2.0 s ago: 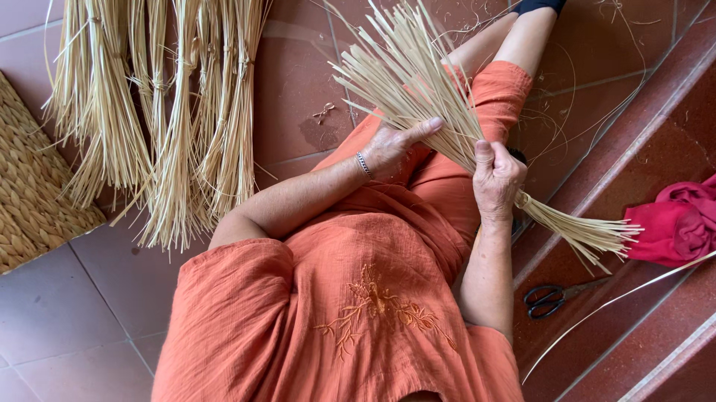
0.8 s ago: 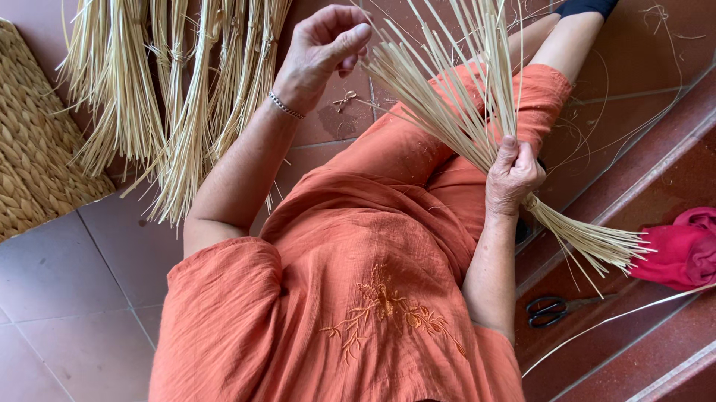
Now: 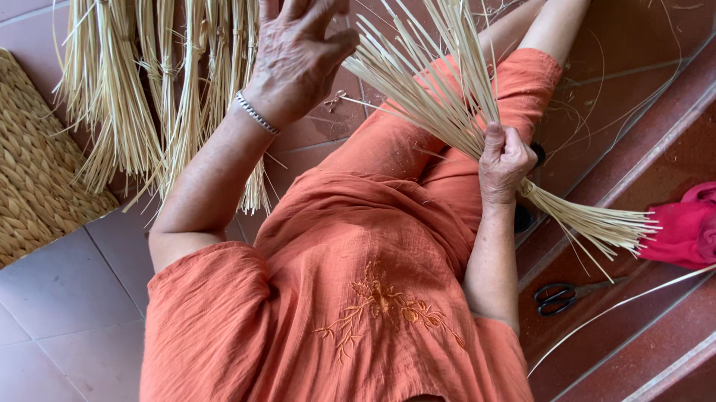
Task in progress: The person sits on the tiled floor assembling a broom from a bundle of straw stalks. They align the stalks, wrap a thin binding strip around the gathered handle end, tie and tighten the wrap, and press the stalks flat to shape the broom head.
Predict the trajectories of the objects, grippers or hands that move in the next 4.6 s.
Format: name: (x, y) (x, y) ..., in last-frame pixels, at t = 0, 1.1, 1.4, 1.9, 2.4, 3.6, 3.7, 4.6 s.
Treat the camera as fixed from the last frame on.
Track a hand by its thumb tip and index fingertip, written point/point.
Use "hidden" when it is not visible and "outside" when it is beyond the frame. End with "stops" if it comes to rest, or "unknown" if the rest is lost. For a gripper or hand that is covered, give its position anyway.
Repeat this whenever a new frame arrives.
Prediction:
tied bundle of pale straw stalks: (506, 170) (500, 163) (502, 166) (501, 173) (502, 188) (488, 184) (491, 184) (507, 177)
left hand: (344, 50)/(348, 47) (385, 42)/(379, 23) (387, 28)/(388, 21) (366, 91)/(364, 85) (403, 131)/(409, 131) (429, 129)/(433, 132) (420, 122)/(425, 126) (404, 99)/(419, 98)
right hand: (494, 122)/(492, 137) (480, 119)/(481, 132) (479, 120)/(480, 130) (471, 125)/(474, 128) (464, 137)/(456, 136) (535, 248)/(525, 233) (543, 249)/(532, 234) (571, 226)/(551, 202)

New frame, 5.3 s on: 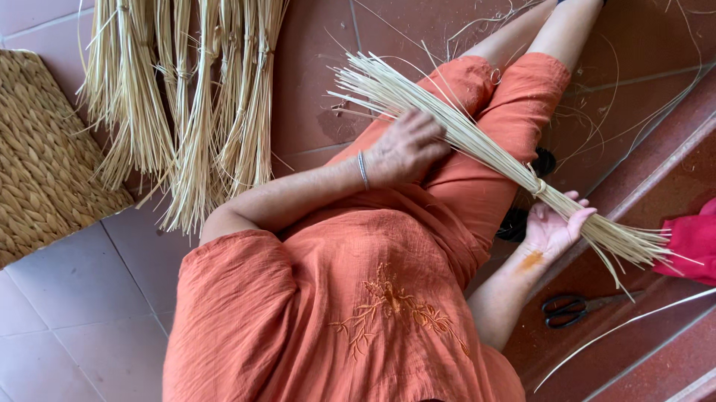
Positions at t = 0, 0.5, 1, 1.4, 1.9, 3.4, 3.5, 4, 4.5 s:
tied bundle of pale straw stalks: (515, 171) (523, 169) (530, 176) (532, 178) (533, 172) (491, 173) (477, 179) (482, 195) (485, 197)
left hand: (427, 155)/(443, 145) (458, 151)/(460, 137) (451, 114)/(455, 109) (440, 117)/(447, 99) (454, 103)/(457, 92) (411, 204)/(414, 193) (439, 198)/(443, 182) (489, 207)/(490, 194) (479, 200)/(474, 190)
right hand: (598, 212)/(586, 201) (606, 224)/(603, 209) (601, 248)/(629, 206) (638, 232)/(625, 211) (636, 220)/(619, 206) (586, 201)/(583, 194) (562, 200)/(556, 193) (499, 206)/(491, 193) (540, 218)/(549, 211)

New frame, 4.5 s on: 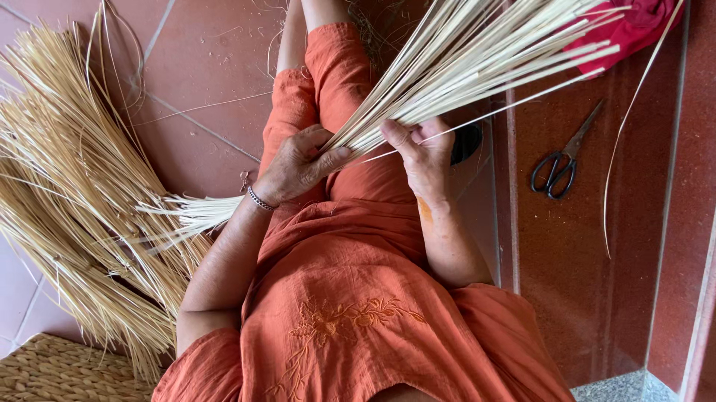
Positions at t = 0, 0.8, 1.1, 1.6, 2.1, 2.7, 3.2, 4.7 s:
tied bundle of pale straw stalks: (341, 148) (324, 161) (326, 161) (324, 162) (337, 151) (333, 143) (334, 152) (309, 147)
left hand: (344, 154)/(341, 148) (321, 127)/(332, 140) (325, 127)/(334, 139) (317, 124)/(329, 134) (345, 153)/(342, 138) (349, 146)/(338, 146) (354, 155)/(340, 155) (323, 144)/(314, 143)
right hand: (387, 125)/(393, 112) (395, 123)/(402, 110) (396, 125)/(405, 108) (402, 127)/(404, 113) (393, 132)/(400, 117) (386, 171)/(393, 161) (451, 93)/(471, 64) outside

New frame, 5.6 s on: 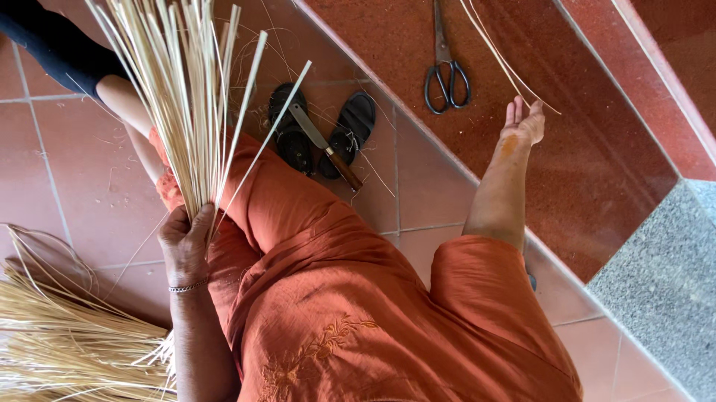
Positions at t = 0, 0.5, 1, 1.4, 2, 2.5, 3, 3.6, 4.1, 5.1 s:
tied bundle of pale straw stalks: (199, 212) (186, 208) (183, 210) (148, 221) (148, 221) (135, 223) (171, 208) (180, 212) (178, 204) (142, 205)
thin curved straw strip: (492, 50) outside stops
left hand: (206, 205)/(208, 208) (199, 202)/(203, 207) (225, 194)/(217, 207) (208, 193)/(214, 192) (205, 192)/(212, 195) (198, 189)/(213, 194) (206, 183)/(210, 186) (219, 189)/(219, 193) (221, 179)/(212, 187) (196, 168)/(201, 179)
right hand: (543, 98)/(541, 98) (447, 95)/(453, 87) (241, 144)/(246, 107) (242, 124)/(241, 120) (246, 121)/(242, 117) (246, 113)/(248, 114) (278, 205)/(266, 193) outside outside (268, 69)/(278, 69)

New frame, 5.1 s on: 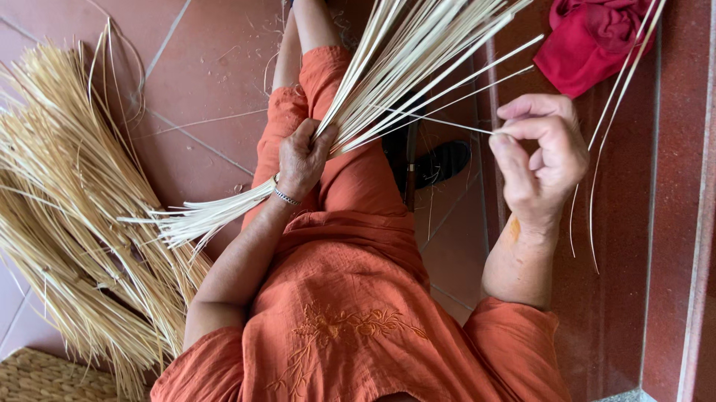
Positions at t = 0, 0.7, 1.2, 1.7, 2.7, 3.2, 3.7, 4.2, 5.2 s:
tied bundle of pale straw stalks: (324, 143) (326, 141) (323, 147) (317, 143) (304, 130) (302, 86) stops
long straw binding strip: (431, 119) (488, 128) (563, 133) (625, 138) outside outside outside outside (483, 103)
left hand: (333, 128)/(325, 138) (349, 146)/(340, 125) (344, 141)/(329, 137) (335, 143)/(320, 132) (327, 109)/(321, 106) (359, 68)/(349, 29) outside (313, 76)/(319, 73) (335, 167)/(341, 160)
right hand: (501, 131)/(507, 136) (638, 138)/(614, 141) unknown

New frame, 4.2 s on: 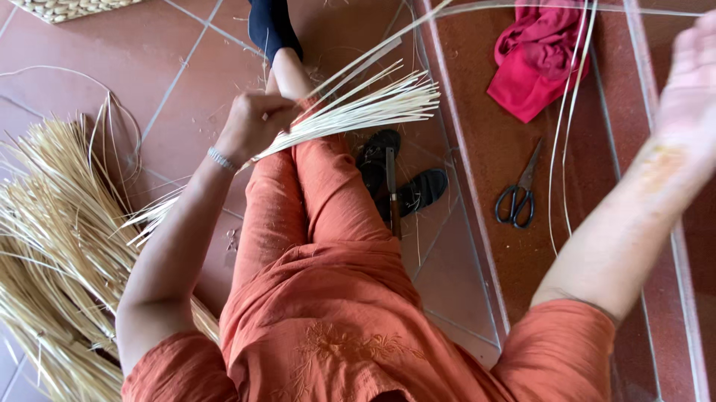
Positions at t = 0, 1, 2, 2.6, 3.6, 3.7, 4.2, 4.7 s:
tied bundle of pale straw stalks: (274, 143) (274, 143) (274, 143) (274, 143) (274, 143) (196, 81) (197, 86) (221, 94)
long straw binding strip: (447, 11) (451, 119) (367, 136) (408, 151) (398, 66) (399, 60) (424, 50) (437, 76)
left hand: (293, 112)/(298, 109) (321, 193)/(326, 187) (341, 176)/(340, 174) (350, 174)/(346, 166) (265, 156)/(243, 110) (269, 151)/(244, 113) (274, 151)/(263, 150) (282, 172)/(285, 160)
right hand: outside (358, 153)/(349, 146) (352, 185)/(349, 194) (391, 151)/(383, 151) (397, 61)/(391, 62) (396, 54)/(392, 56) (425, 41)/(421, 43) (450, 59)/(451, 56)

